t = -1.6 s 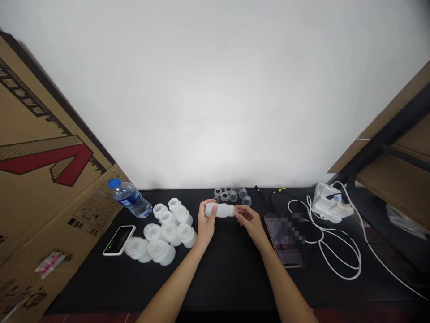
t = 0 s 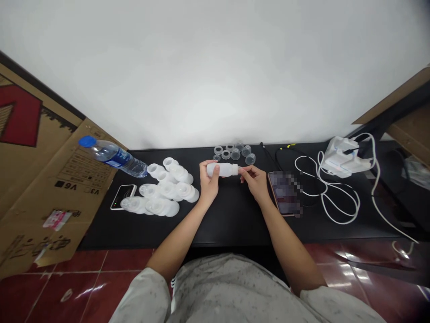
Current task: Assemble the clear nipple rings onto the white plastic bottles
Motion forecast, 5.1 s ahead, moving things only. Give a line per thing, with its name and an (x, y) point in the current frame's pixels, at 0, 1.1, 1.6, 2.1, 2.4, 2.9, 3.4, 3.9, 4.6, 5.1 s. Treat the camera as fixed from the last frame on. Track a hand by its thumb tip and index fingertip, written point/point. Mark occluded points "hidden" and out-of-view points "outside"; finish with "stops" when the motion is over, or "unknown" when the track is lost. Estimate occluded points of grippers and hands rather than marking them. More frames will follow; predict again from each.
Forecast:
white plastic bottle: (220, 170) (221, 169) (220, 169) (221, 170) (221, 169) (222, 171) (222, 171) (222, 172) (234, 174) (232, 180)
clear ring with nipple: (236, 170) (237, 169) (237, 169) (237, 169) (238, 168) (238, 171) (239, 170) (239, 172) (245, 167) (237, 169)
left hand: (217, 166)/(214, 163) (218, 166)/(214, 162) (217, 165)/(213, 162) (218, 166)/(214, 162) (217, 165)/(214, 162) (219, 167)/(216, 164) (219, 167)/(216, 164) (219, 167)/(217, 165) (238, 179)/(234, 169) (239, 181)/(234, 165)
right hand: (239, 168)/(239, 172) (240, 167)/(240, 169) (240, 168)/(241, 172) (240, 168)/(242, 171) (236, 173)/(238, 163) (235, 173)/(236, 168) (235, 174)/(237, 164) (235, 172)/(236, 171) (247, 164)/(247, 154) (241, 169)/(237, 160)

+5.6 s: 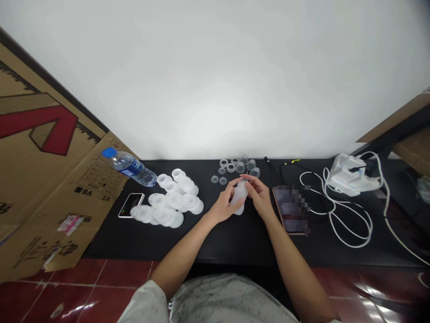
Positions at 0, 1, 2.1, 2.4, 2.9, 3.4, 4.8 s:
white plastic bottle: (239, 196) (237, 195) (242, 204) (241, 203) (238, 196) (233, 187) (234, 191)
clear ring with nipple: (243, 184) (238, 180) (248, 192) (246, 190) (242, 182) (241, 179) (237, 185)
clear dome cap: (255, 172) (251, 178) (255, 178) (251, 180) (246, 177) (245, 174) (238, 183)
left hand: (245, 199)/(242, 179) (241, 195)/(234, 176) (248, 205)/(246, 186) (248, 203)/(244, 184) (244, 195)/(238, 184) (239, 190)/(236, 175) (239, 193)/(238, 182)
right hand: (246, 182)/(241, 176) (252, 181)/(251, 171) (263, 174)/(262, 175) (256, 176)/(255, 174) (243, 185)/(249, 170) (236, 193)/(249, 166) (236, 191)/(239, 175)

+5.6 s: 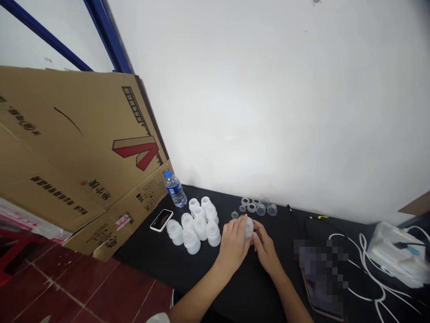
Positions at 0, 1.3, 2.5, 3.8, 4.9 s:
white plastic bottle: (248, 232) (222, 222) stops
clear ring with nipple: (249, 225) (222, 216) stops
clear dome cap: (249, 223) (222, 213) stops
translucent screw ring: (251, 207) (251, 207) (253, 217) (262, 223) (262, 225)
clear silicone nipple: hidden (254, 231) (262, 224) stops
left hand: (249, 233)/(249, 216) (244, 226)/(249, 214) (253, 221)/(257, 215) (264, 229)/(263, 216) (265, 231)/(261, 223)
right hand: (253, 232)/(250, 222) (258, 227)/(254, 234) (266, 226)/(264, 219) (271, 222)/(269, 221) (267, 225)/(263, 220)

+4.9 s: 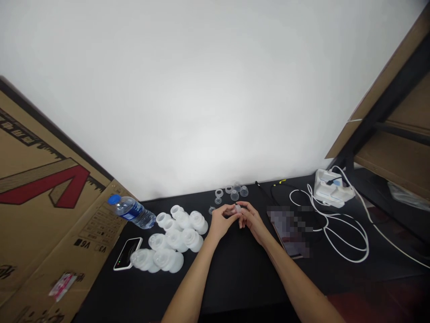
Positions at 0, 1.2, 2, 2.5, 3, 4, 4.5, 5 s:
white plastic bottle: (165, 221) (165, 221) (163, 220) (148, 203) (232, 215) (229, 212) stops
translucent screw ring: (238, 209) (245, 218) (249, 210) (245, 209) (242, 217) (247, 204) (245, 207) (243, 207)
clear silicone nipple: (238, 208) (246, 217) (248, 208) (245, 207) (241, 216) (247, 201) (246, 204) (245, 206)
left hand: (240, 214)/(236, 208) (253, 226)/(251, 212) (159, 223)/(164, 212) (156, 201)/(155, 195) (233, 214)/(232, 202) (225, 210)/(230, 212) (223, 209)/(227, 208) (220, 208)/(225, 209)
right hand: (240, 209)/(237, 205) (245, 205)/(245, 208) (244, 205)/(245, 201) (239, 208)/(240, 201) (239, 208)/(235, 212) (246, 203)/(247, 201) (242, 206)/(243, 201) (239, 208)/(243, 204)

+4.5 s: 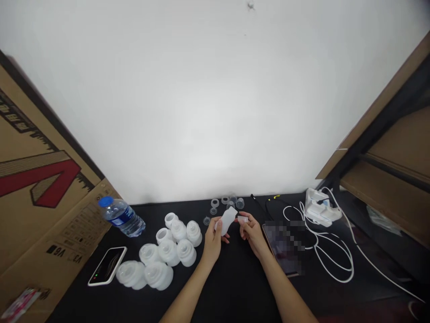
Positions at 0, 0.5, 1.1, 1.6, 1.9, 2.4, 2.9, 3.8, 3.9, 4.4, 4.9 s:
white plastic bottle: (227, 221) (226, 221) (229, 223) (227, 231) (231, 227) stops
left hand: (221, 220)/(224, 220) (218, 219)/(221, 221) (223, 221)/(225, 224) (223, 223)/(232, 238) (228, 223)/(230, 227) (229, 234)/(234, 225) (226, 222)/(229, 227) (234, 231)/(226, 222) (234, 231)/(227, 222) (225, 220)/(233, 232) (235, 231)/(229, 224)
right hand: (240, 219)/(240, 214) (237, 221)/(240, 216) (242, 216)/(240, 213) (243, 218)/(237, 214) (244, 217)/(241, 215) (244, 215)/(248, 225) (254, 214)/(242, 214) (244, 218)/(242, 215) (245, 218)/(242, 215) (246, 218)/(241, 214) (247, 215)/(243, 217)

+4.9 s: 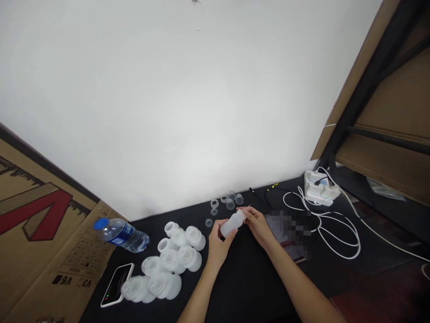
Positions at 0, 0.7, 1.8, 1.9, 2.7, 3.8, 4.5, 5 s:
white plastic bottle: (230, 225) (233, 227) (233, 228) (234, 229) (229, 227) (220, 220) (227, 226) (227, 225)
translucent screw ring: (241, 215) (240, 216) (243, 219) (244, 219) (237, 215) (219, 206) (233, 213) (233, 211)
clear silicone nipple: (243, 213) (243, 212) (246, 216) (247, 216) (240, 211) (219, 201) (235, 208) (235, 206)
clear dome cap: (230, 204) (230, 204) (230, 204) (230, 204) (230, 204) (232, 208) (241, 201) (235, 205)
left hand: (235, 228)/(229, 222) (228, 223)/(232, 232) (233, 227)/(233, 225) (231, 225)/(234, 226) (233, 228)/(233, 226) (220, 220)/(220, 218) (228, 222)/(230, 225) (228, 222)/(231, 225)
right hand: (244, 210)/(242, 213) (243, 211)/(239, 210) (242, 215)/(240, 206) (242, 216)/(239, 206) (239, 216)/(238, 209) (228, 211)/(227, 206) (244, 193)/(246, 204) (239, 196)/(237, 203)

